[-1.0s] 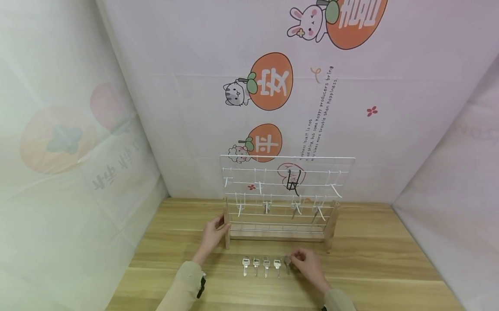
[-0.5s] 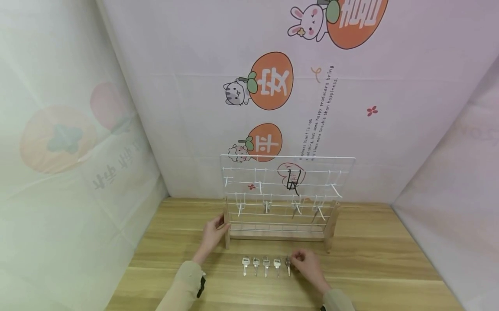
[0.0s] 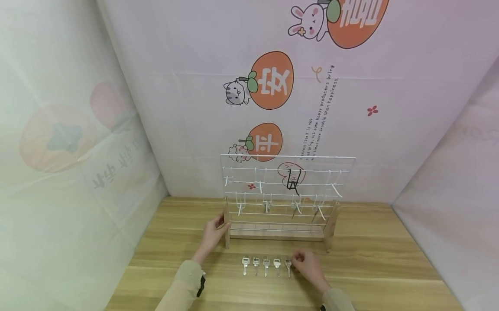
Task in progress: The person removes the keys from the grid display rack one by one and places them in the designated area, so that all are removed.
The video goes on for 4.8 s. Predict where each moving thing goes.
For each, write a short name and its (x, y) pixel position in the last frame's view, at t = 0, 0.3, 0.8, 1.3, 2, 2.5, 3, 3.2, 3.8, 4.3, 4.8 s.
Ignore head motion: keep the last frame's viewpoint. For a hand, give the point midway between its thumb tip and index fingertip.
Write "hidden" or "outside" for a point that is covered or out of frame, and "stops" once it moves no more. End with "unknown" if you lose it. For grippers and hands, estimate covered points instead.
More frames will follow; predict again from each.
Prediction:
right hand: (296, 262) (297, 262) (299, 262) (299, 258) (293, 241) (285, 226) (279, 216) (276, 213) (274, 209) stops

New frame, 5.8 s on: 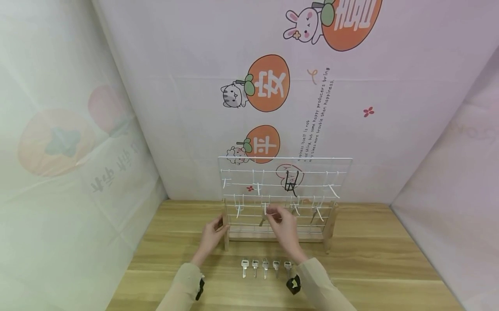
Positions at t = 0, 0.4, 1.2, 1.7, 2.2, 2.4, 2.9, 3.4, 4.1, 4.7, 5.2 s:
silver key: (263, 219) (264, 220) (268, 228) (277, 238) (288, 247) (292, 253) (299, 263) (300, 266) stops
right hand: (271, 213) (271, 215) (275, 222) (285, 232) (294, 241) (299, 244) (305, 254) (305, 260) stops

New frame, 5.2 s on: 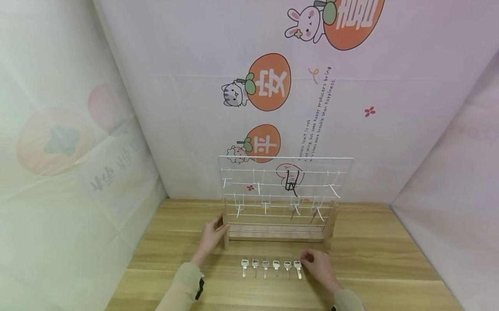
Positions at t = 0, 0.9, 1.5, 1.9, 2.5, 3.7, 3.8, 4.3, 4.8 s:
right hand: (306, 261) (307, 251) (305, 234) (302, 221) (302, 212) (301, 212) (301, 212) (302, 213) (304, 216)

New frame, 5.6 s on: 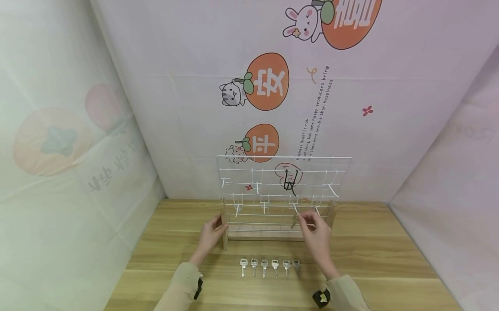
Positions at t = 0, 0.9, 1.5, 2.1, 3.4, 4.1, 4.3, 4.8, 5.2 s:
silver key: (295, 221) (300, 234) (306, 246) (309, 257) (309, 264) stops
right hand: (305, 218) (309, 230) (315, 242) (317, 250) (315, 257) stops

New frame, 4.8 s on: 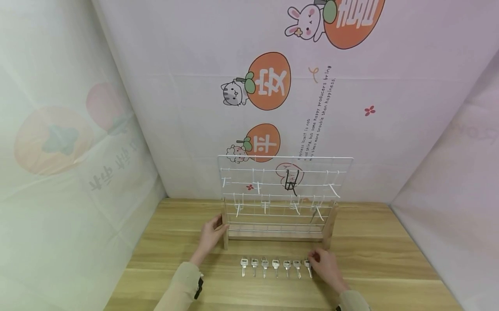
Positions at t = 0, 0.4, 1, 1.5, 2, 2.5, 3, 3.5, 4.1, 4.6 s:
right hand: (314, 259) (314, 259) (314, 260) (317, 254) (320, 240) (325, 225) (326, 216) (325, 214) (325, 214) (327, 218)

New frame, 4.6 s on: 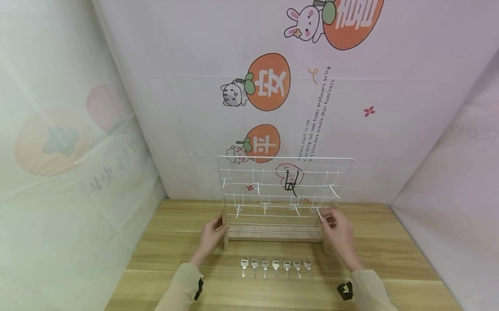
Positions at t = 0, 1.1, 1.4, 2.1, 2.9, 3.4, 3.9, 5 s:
silver key: (318, 219) (317, 225) (318, 226) (321, 235) (320, 249) (321, 260) (321, 265) (319, 267)
right hand: (327, 218) (327, 223) (327, 223) (330, 233) (328, 246) (328, 253) (326, 258) (323, 259)

